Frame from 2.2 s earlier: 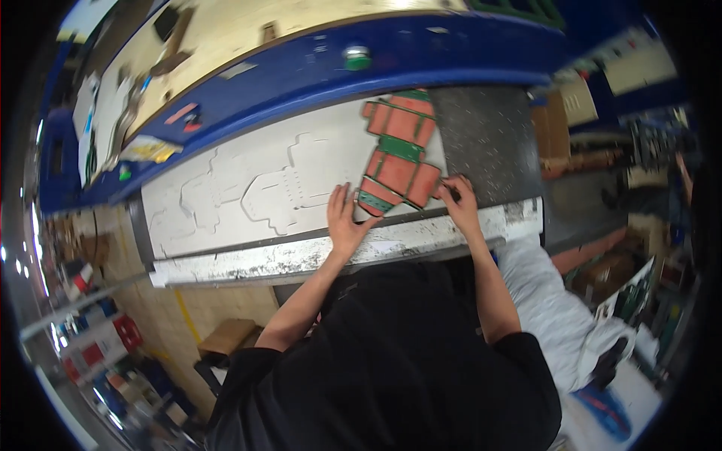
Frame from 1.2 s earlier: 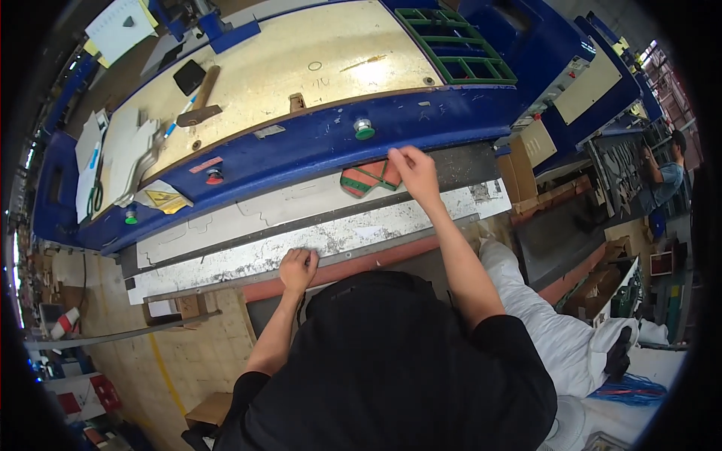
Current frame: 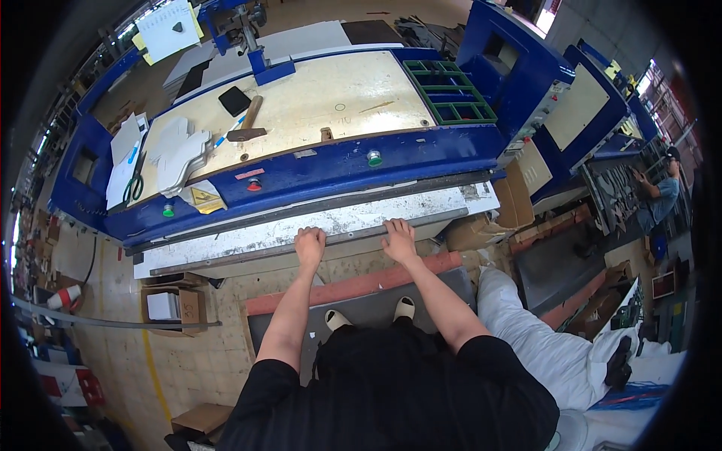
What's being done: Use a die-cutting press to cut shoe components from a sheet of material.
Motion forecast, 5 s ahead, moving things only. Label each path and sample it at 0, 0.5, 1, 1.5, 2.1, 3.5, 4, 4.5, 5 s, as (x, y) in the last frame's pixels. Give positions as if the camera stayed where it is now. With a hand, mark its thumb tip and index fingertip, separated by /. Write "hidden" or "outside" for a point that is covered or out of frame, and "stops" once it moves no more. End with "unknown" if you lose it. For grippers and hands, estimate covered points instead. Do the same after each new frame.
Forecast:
green and red cutting die: (379, 184) (379, 184) (386, 186) (388, 204) (389, 194) (403, 185) (417, 199) (465, 196) (457, 190)
sliding press table: (322, 222) (329, 222) (374, 234) stops
left hand: (321, 230)/(318, 236) (323, 238)/(320, 241) (332, 202)/(329, 198) (343, 224)/(337, 211) (339, 217)/(335, 205) (364, 201)/(360, 162) (358, 200)/(354, 165) (375, 236)/(378, 244) (357, 243)/(364, 251)
right hand: (384, 240)/(385, 222) (386, 248)/(386, 229) (368, 223)/(364, 193) (384, 243)/(363, 224) (384, 233)/(365, 210) (388, 173)/(405, 170) (420, 195)/(411, 182) (482, 194)/(461, 187) (453, 195)/(464, 186)

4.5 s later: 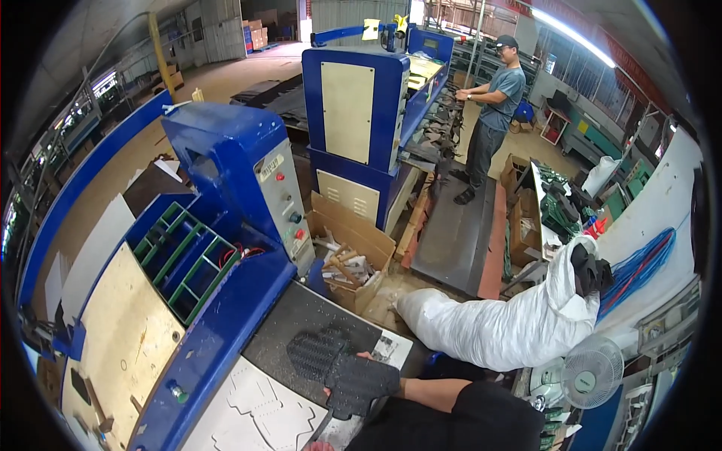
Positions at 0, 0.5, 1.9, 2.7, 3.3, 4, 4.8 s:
green and red cutting die: (341, 370) (326, 355) (322, 346) stops
white cut shoe pieces: (269, 404) (269, 404) (269, 404) (258, 402) (245, 399) (257, 408) (234, 446)
left hand: (305, 444)/(313, 440) (298, 448)/(310, 446) (304, 412)/(272, 402) (298, 415)/(262, 402) (265, 418)/(258, 415) (258, 433)/(255, 429) outside
right hand: (355, 356)/(330, 374) (328, 372)/(329, 344) (296, 400)/(302, 394) (284, 404)/(285, 404) (288, 404)/(286, 397) (294, 401)/(297, 392) (240, 433)/(226, 423)

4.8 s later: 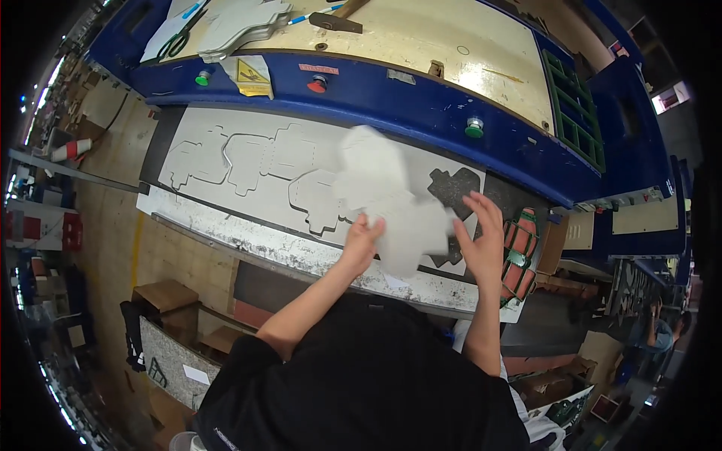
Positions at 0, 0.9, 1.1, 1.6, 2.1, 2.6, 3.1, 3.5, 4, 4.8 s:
white cut shoe pieces: (389, 203) (348, 195) (335, 206) (314, 209) (278, 158) (282, 158) (252, 135) (199, 165) (207, 157) (187, 155)
left hand: (388, 223)/(389, 218) (350, 204)/(350, 206) (330, 217)/(328, 211) (302, 213)/(305, 207) (272, 157)/(270, 144) (273, 159)/(276, 138) (224, 143)/(221, 132) (195, 166)/(197, 166) (210, 160)/(212, 168) (187, 172)/(187, 170)
right hand: (461, 224)/(467, 206) (411, 219)/(405, 222) (412, 220)/(404, 225) (423, 205)/(418, 207) (319, 174)/(316, 178) (305, 161)/(308, 160) (309, 188)/(310, 179) (263, 189)/(266, 175) (236, 172)/(245, 165) (229, 175)/(231, 175)

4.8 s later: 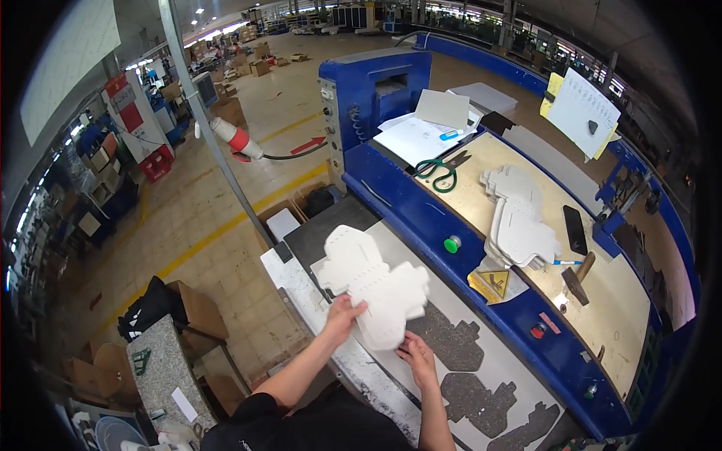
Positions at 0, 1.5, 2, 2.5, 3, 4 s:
white cut shoe pieces: (372, 284) (535, 222) (527, 218) (530, 215) (527, 212) (517, 212)
left hand: (368, 304)/(362, 297) (513, 253)/(480, 188) (524, 245)/(523, 179) (514, 261)/(535, 192) (511, 256)/(528, 184) (477, 194)/(493, 155)
right hand: (410, 342)/(406, 337) (529, 280)/(522, 281) (557, 265)/(571, 250) (543, 265)/(552, 243) (543, 263)/(550, 240) (543, 265)/(552, 245)

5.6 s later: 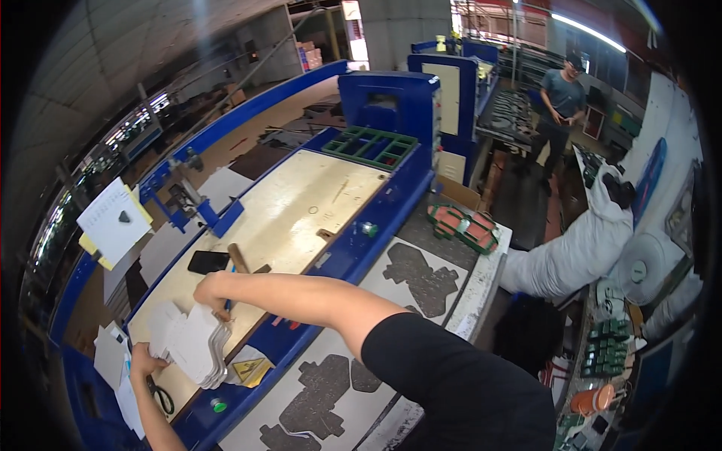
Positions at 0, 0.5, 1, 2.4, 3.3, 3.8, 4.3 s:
green and red cutting die: (464, 227) (464, 227) (464, 227) (464, 227) (459, 230) (491, 217) (501, 255)
large white material sheet: (344, 361) (344, 361) (344, 361) (344, 361) (356, 369) (358, 367) (372, 375)
left hand: (166, 367)/(157, 353) (149, 354)/(144, 344) (149, 327)/(145, 334) (181, 410)/(165, 402) (346, 350)/(336, 364) (356, 353)/(351, 374) (391, 357)/(388, 377)
right hand: (233, 319)/(221, 303) (217, 311)/(223, 306) (202, 320)/(205, 311) (359, 376)/(350, 367) (456, 239)/(456, 210) (494, 212)/(479, 222) (499, 270)/(476, 281)

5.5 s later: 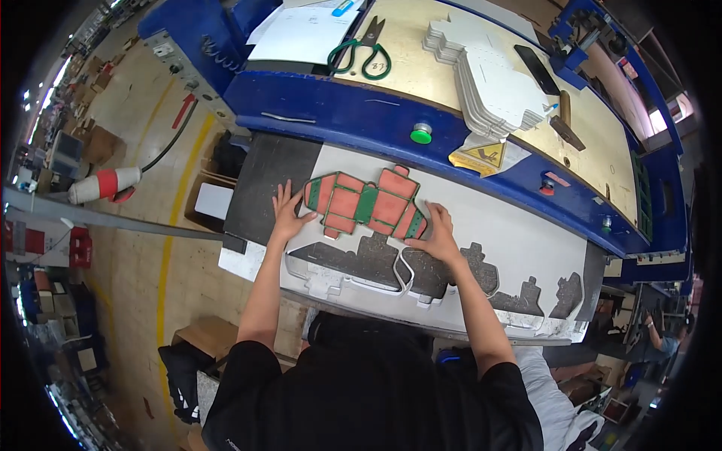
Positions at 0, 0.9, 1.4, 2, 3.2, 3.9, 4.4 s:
green and red cutting die: (365, 204) (370, 205) (373, 201) (365, 206) (367, 197) (355, 158) hidden
sliding press table: (395, 302) (395, 302) (395, 302) (395, 302) (395, 302) (412, 219) (426, 209)
left hand: (316, 217)/(305, 189) (303, 212)/(295, 183) (317, 216)/(307, 192) (319, 222)/(306, 191) (319, 220)/(302, 182) (370, 230)/(365, 234) (374, 219)/(369, 221)
right hand: (404, 240)/(424, 197) (401, 239)/(419, 208) (409, 235)/(426, 211) (409, 239)/(428, 209) (411, 239)/(433, 203) (420, 136)/(423, 153) (421, 258)/(430, 240)

